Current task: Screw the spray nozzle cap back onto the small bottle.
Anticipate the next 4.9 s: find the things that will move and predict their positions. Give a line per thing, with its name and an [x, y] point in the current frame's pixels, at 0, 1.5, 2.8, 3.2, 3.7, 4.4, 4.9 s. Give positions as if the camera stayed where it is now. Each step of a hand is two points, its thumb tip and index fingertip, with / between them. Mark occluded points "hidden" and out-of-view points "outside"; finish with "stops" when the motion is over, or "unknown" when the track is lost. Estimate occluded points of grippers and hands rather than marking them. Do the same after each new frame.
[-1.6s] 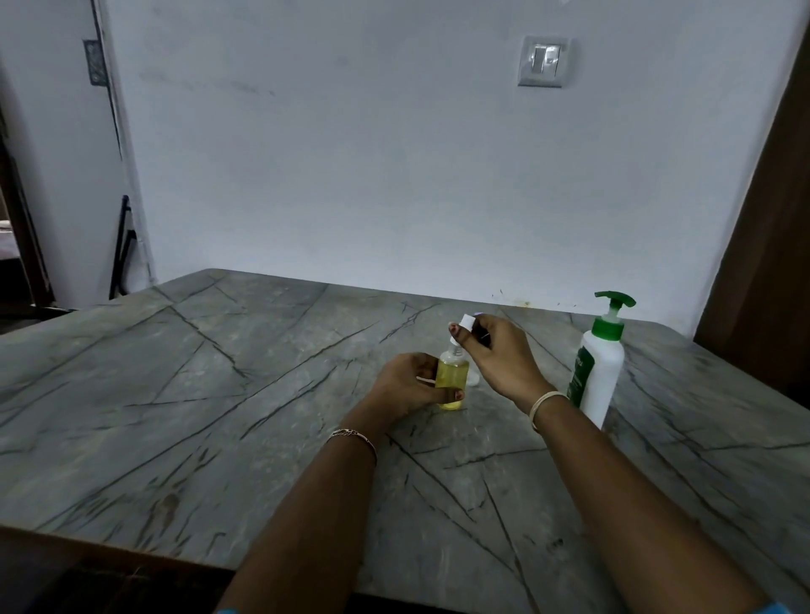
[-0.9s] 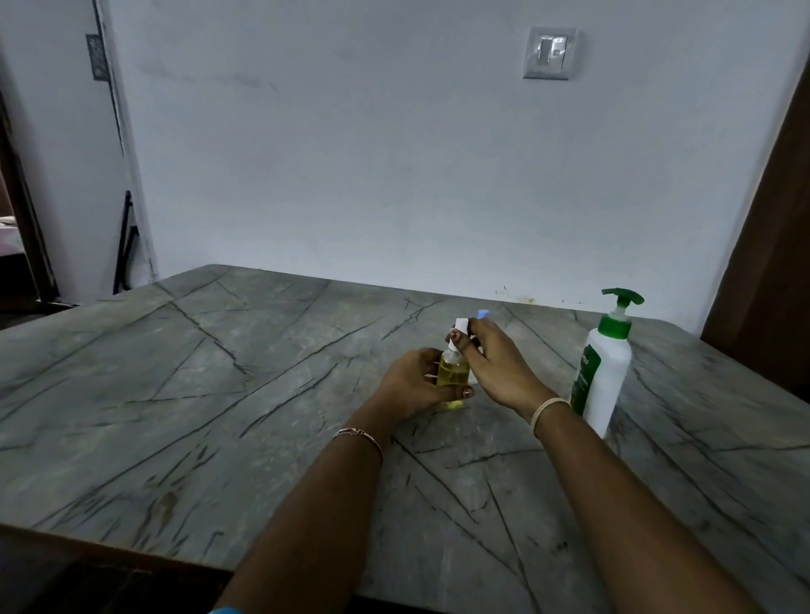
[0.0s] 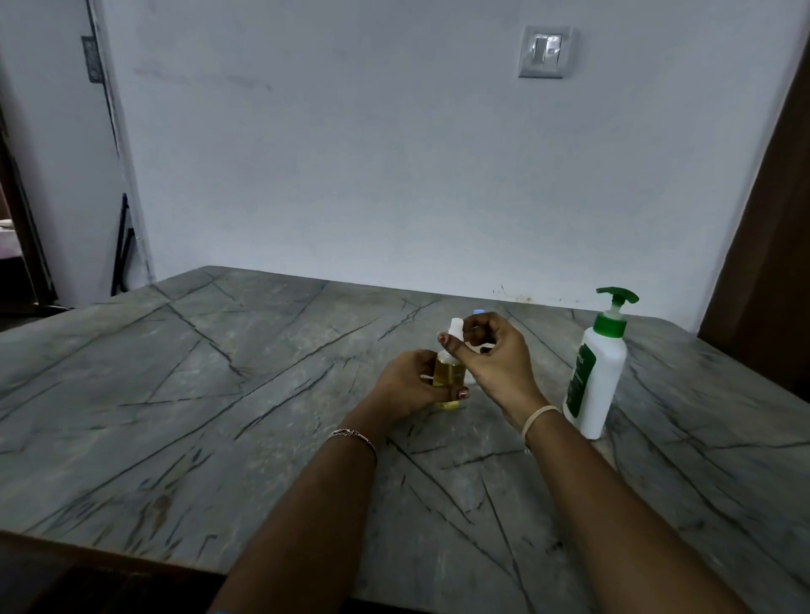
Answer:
small bottle of yellow liquid: [448, 377] [448, 377] [450, 379] [448, 378] [448, 379] [441, 375] [410, 358]
white spray nozzle cap: [453, 337] [454, 337] [455, 338] [453, 339] [453, 339] [445, 335] [413, 322]
left hand: [466, 392]/[451, 363] [468, 392]/[451, 363] [468, 399]/[454, 372] [466, 396]/[450, 370] [463, 395]/[451, 374] [459, 388]/[437, 375] [436, 366]/[400, 342]
right hand: [442, 334]/[458, 327] [466, 333]/[455, 320] [450, 347]/[450, 332] [443, 346]/[449, 333] [447, 346]/[448, 328] [441, 346]/[446, 324] [479, 338]/[478, 327]

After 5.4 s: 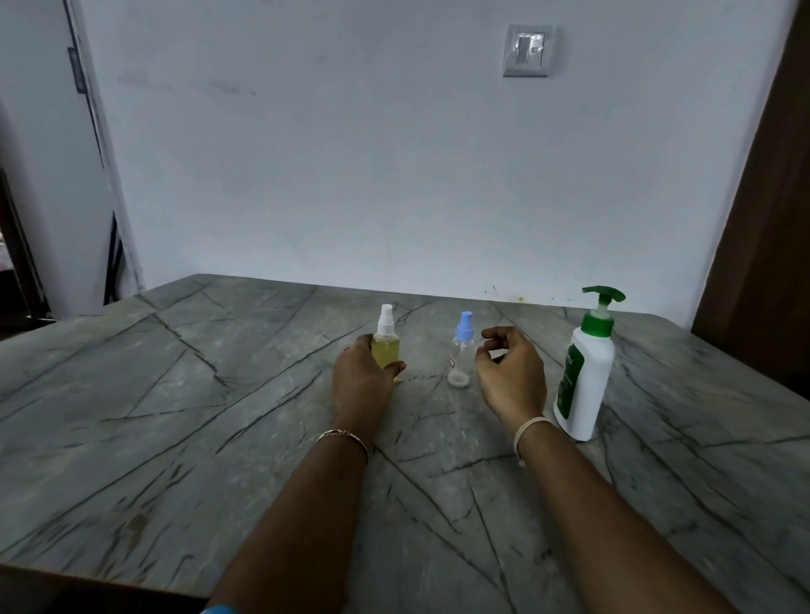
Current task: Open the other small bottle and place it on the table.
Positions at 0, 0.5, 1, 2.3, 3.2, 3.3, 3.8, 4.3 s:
small clear bottle: [461, 363] [461, 363] [456, 363] [440, 388] stops
blue spray nozzle cap: [464, 325] [464, 325] [459, 323] [443, 345] [444, 341] [447, 342] [443, 343] [463, 314]
left hand: [405, 360]/[376, 338] [402, 366]/[364, 330] [398, 352]/[378, 323] [455, 396]/[451, 379] [453, 395]/[449, 375] [456, 396]/[448, 379] [458, 404]/[447, 379] [451, 406]/[447, 380]
right hand: [482, 347]/[482, 332] [468, 342]/[482, 319] [451, 328]/[460, 319] [449, 355]/[453, 325] [432, 341]/[433, 329] [436, 340]/[435, 330] [428, 352]/[442, 326] [448, 325]/[457, 300]

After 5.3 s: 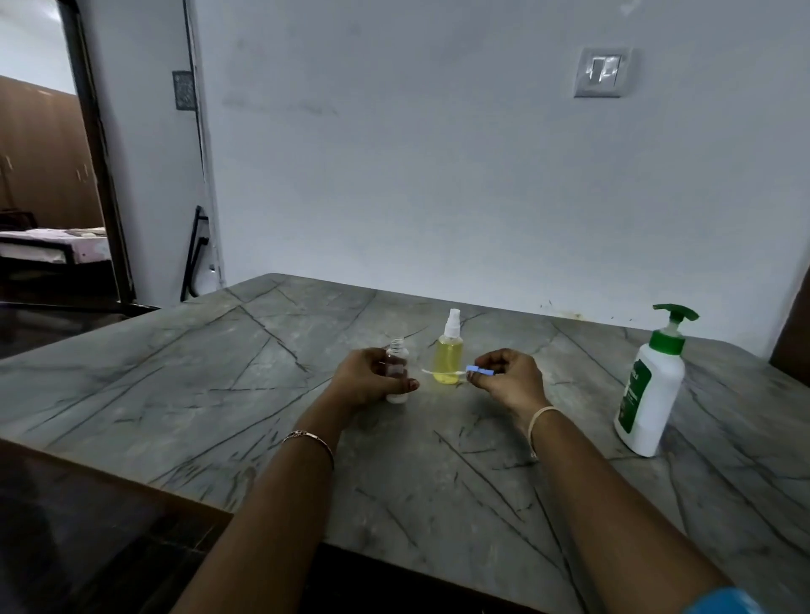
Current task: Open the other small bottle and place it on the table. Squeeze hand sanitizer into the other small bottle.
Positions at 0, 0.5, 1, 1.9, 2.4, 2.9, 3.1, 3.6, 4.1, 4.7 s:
small clear bottle: [397, 372] [399, 374] [401, 373] [492, 406] [539, 420] [548, 401] [548, 392] stops
blue spray nozzle cap: [478, 371] [464, 380] stops
white and green sanitizer pump bottle: [651, 387] [651, 387] [651, 387] [651, 387] [651, 387] [651, 387] [650, 387] [652, 392] [642, 400] [638, 401]
left hand: [419, 387]/[403, 366] [420, 388]/[404, 364] [421, 387]/[403, 364] [526, 430]/[496, 398] [557, 444]/[535, 413] [572, 424]/[549, 394] [570, 411]/[548, 381] [572, 407]/[543, 378] [572, 393]/[545, 365] [573, 392]/[547, 366]
right hand: [464, 374]/[475, 365] [457, 384]/[463, 373] [454, 388]/[472, 374] [544, 384]/[540, 391] [633, 379]/[652, 392] [622, 367]/[697, 353] [620, 360]/[687, 332] [618, 375]/[667, 291] [595, 391]/[573, 318] [589, 395]/[567, 336]

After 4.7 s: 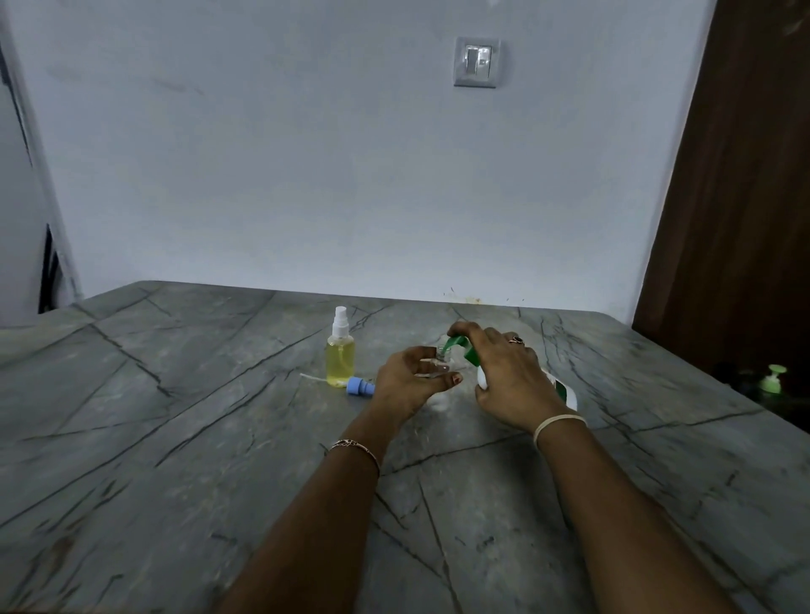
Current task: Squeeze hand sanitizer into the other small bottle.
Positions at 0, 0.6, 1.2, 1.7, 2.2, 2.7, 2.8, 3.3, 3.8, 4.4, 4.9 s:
left hand: [462, 380]/[439, 355] [461, 370]/[442, 352] [461, 370]/[445, 353] [462, 361]/[446, 351] [461, 361]/[443, 352] stops

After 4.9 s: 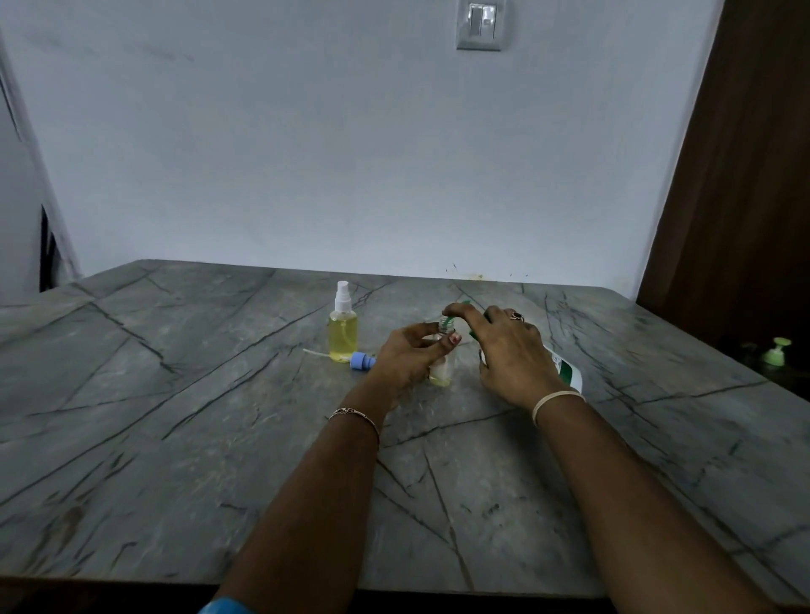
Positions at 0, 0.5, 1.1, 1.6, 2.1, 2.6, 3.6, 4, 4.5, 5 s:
left hand: [460, 336]/[454, 329] [462, 337]/[452, 329] [461, 337]/[451, 328] [462, 338]/[454, 329] [460, 337]/[452, 329] [459, 338]/[452, 328] [459, 337]/[453, 330] [460, 337]/[452, 329] [463, 382]/[446, 328] [460, 383]/[446, 328]

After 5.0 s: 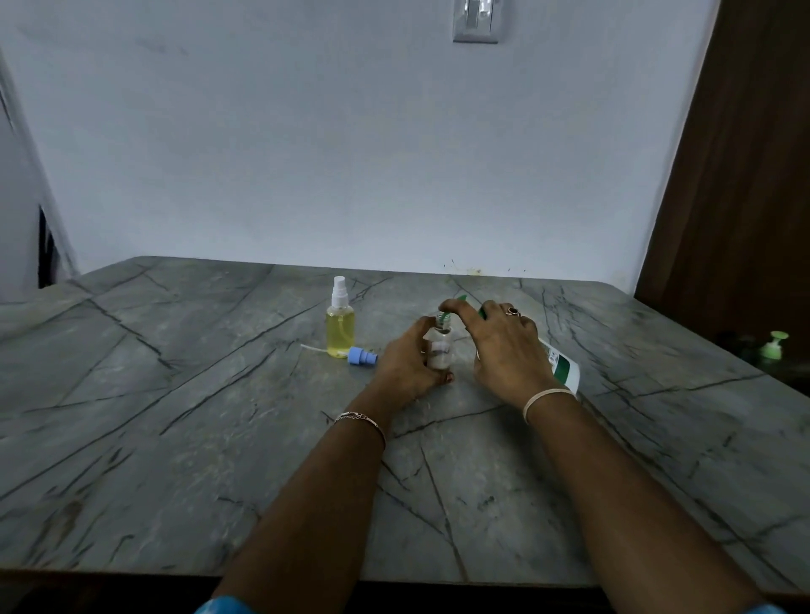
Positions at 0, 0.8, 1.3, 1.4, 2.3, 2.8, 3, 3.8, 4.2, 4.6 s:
left hand: [456, 377]/[442, 322] [461, 368]/[444, 327] [448, 332]/[444, 324] stops

